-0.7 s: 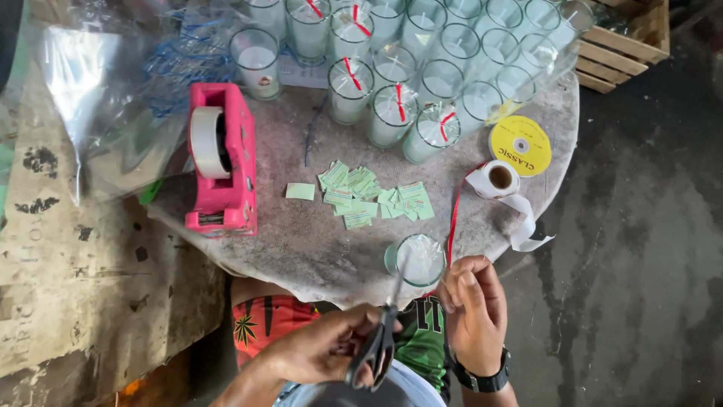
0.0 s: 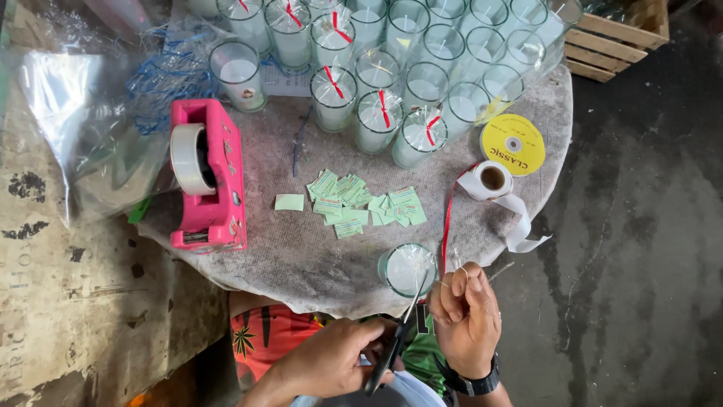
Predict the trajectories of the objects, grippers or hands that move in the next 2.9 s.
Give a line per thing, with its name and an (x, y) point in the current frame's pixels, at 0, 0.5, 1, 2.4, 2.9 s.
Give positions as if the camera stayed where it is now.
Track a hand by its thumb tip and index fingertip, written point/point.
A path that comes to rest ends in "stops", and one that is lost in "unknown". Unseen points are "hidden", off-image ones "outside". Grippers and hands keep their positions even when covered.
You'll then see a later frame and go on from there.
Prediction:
black-handled scissors: (396, 339) (316, 290) (286, 250) (287, 265) (287, 265)
long red ribbon: (446, 232) (446, 232) (446, 232) (476, 248) (470, 242)
left hand: (394, 382)/(398, 350) (309, 311)/(312, 280) (279, 283)/(273, 247) (457, 390)/(458, 369) (515, 335)/(508, 288)
right hand: (470, 278)/(455, 295) (457, 285)/(464, 253) (402, 294)/(411, 257) (454, 305)/(449, 303) (474, 321)/(464, 296)

